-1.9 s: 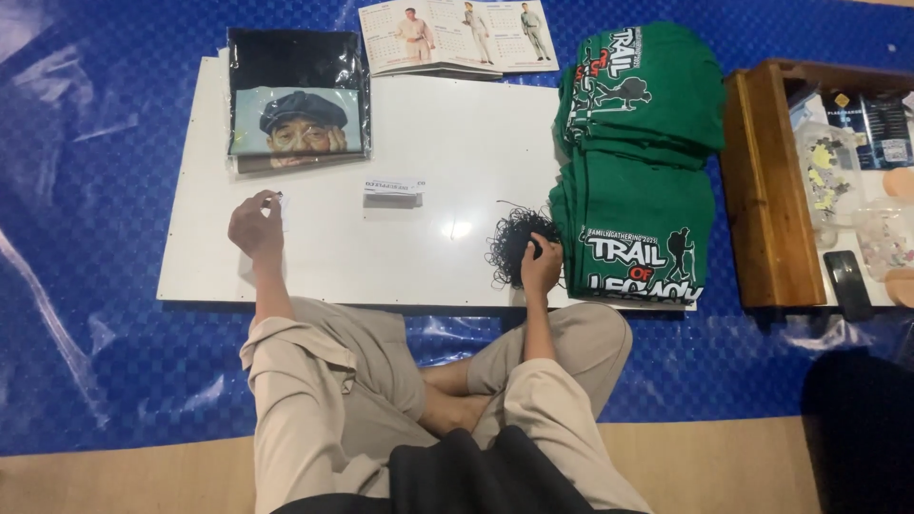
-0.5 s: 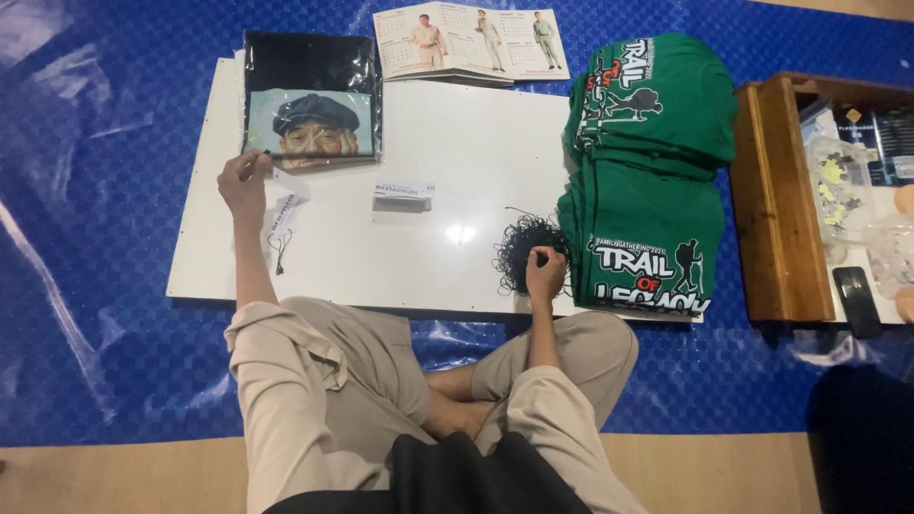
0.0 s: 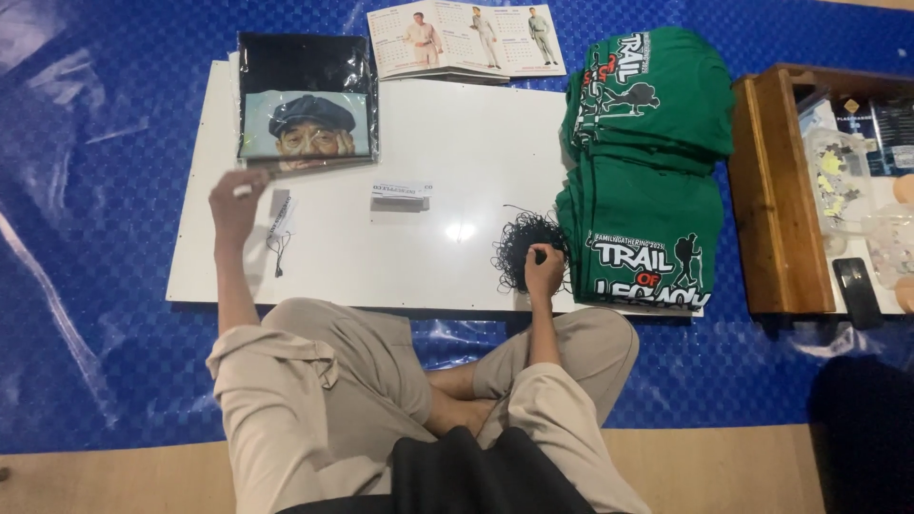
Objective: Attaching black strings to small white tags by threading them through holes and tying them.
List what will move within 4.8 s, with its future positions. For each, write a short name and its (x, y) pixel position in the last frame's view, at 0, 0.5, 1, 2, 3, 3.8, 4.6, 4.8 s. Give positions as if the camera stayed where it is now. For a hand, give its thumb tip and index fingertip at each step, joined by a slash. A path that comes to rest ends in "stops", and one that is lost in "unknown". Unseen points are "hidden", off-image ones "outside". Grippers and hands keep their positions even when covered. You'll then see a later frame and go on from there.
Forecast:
white tag with black string loop: (280, 203) (284, 221) stops
thin black string: hidden hidden hidden (468, 293) (464, 294) (461, 277) (436, 286) (440, 289)
left hand: (269, 181)/(264, 173) (275, 264)/(276, 257) (266, 252)/(278, 240) (455, 302)/(457, 291) (452, 303)/(451, 297) (444, 291)/(438, 277) (450, 296)/(444, 293) (445, 290)/(439, 286)
right hand: (531, 253)/(532, 250) (534, 255)/(535, 252) (537, 253)/(539, 252) (474, 286)/(474, 282) (479, 278)/(480, 271) (479, 280)/(484, 271) (448, 296)/(447, 291) (444, 301)/(444, 296)

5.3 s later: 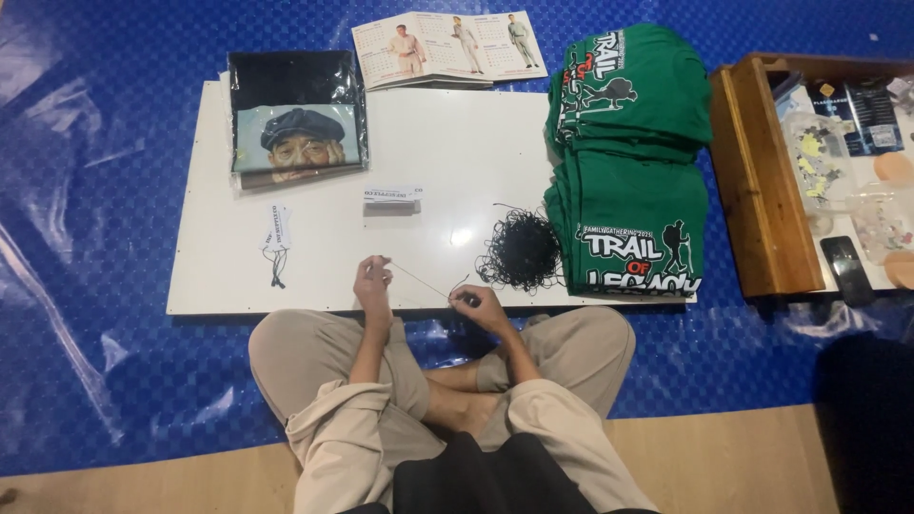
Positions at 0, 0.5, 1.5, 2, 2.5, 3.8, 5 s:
thin black string: (424, 283) (484, 276) (440, 282) (446, 274) stops
small white tag: (393, 193) (393, 193) (393, 193) (393, 193) (393, 193) (405, 243) (444, 296)
left hand: (376, 258)/(379, 257) (360, 260)/(362, 260) (424, 270)/(420, 268) (403, 254)/(400, 250) (390, 210)/(397, 191) (406, 252)/(402, 244) (447, 284)/(447, 276)
right hand: (448, 302)/(448, 300) (489, 270)/(490, 268) (455, 289)/(451, 294) (481, 288)/(477, 290) (473, 299)/(474, 298) (471, 283)/(476, 282) (453, 288)/(454, 286)

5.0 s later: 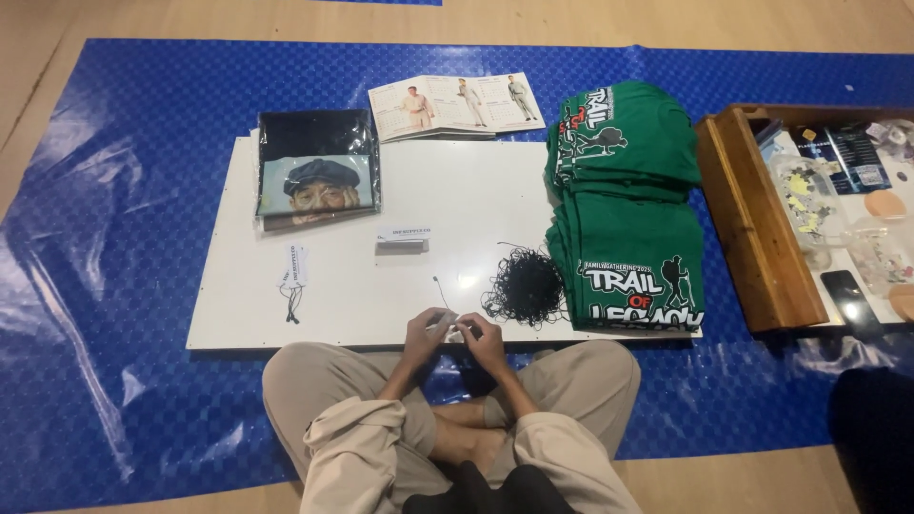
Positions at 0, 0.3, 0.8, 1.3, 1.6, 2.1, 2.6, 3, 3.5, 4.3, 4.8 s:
thin black string: (447, 304) (448, 303) (451, 308) (453, 307) (451, 308) (452, 309) (454, 310) (453, 313) (447, 303) (468, 308) (470, 327)
small white tag: (448, 328) (446, 332) (406, 297) (438, 325) (445, 329) (448, 330) (450, 330) (447, 330) (438, 310) (440, 313) (464, 337)
left hand: (452, 318)/(452, 311) (456, 318)/(451, 311) (403, 298)/(399, 291) (445, 317)/(446, 314) (451, 320)/(451, 321) (456, 324)/(460, 320) (452, 323)/(457, 319) (444, 316)/(443, 313) (399, 295)/(402, 295) (427, 301)/(428, 304) (448, 328)/(448, 330)
right hand: (457, 322)/(458, 320) (452, 323)/(455, 322) (460, 319)/(463, 318) (462, 318)/(464, 318) (459, 320)/(460, 319) (463, 318)/(464, 317) (461, 317)/(461, 317) (459, 317)/(460, 319) (477, 307)/(477, 307) (499, 302)/(499, 300) (495, 304)/(493, 303)

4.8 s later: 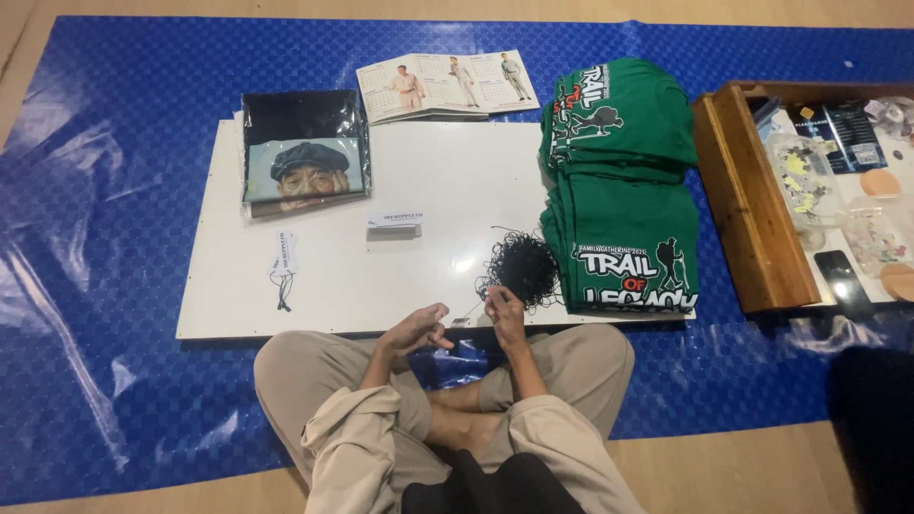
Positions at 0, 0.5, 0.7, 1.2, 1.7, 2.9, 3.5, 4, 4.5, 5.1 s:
thin black string: (466, 313) (455, 292) (456, 296) (458, 319) (452, 311) stops
small white tag: (460, 323) (440, 299) (442, 293) (439, 360) (424, 330) (432, 332) stops
left hand: (444, 313)/(444, 316) (421, 284)/(421, 287) (418, 285)/(418, 288) (443, 308)/(447, 311) (430, 294)/(428, 297) (449, 302)/(448, 298) stops
right hand: (491, 289)/(488, 288) (479, 292)/(478, 286) (480, 293)/(476, 291) (473, 302)/(470, 305) (474, 291)/(478, 297) (460, 298)/(458, 295) (455, 301)/(455, 300) stops

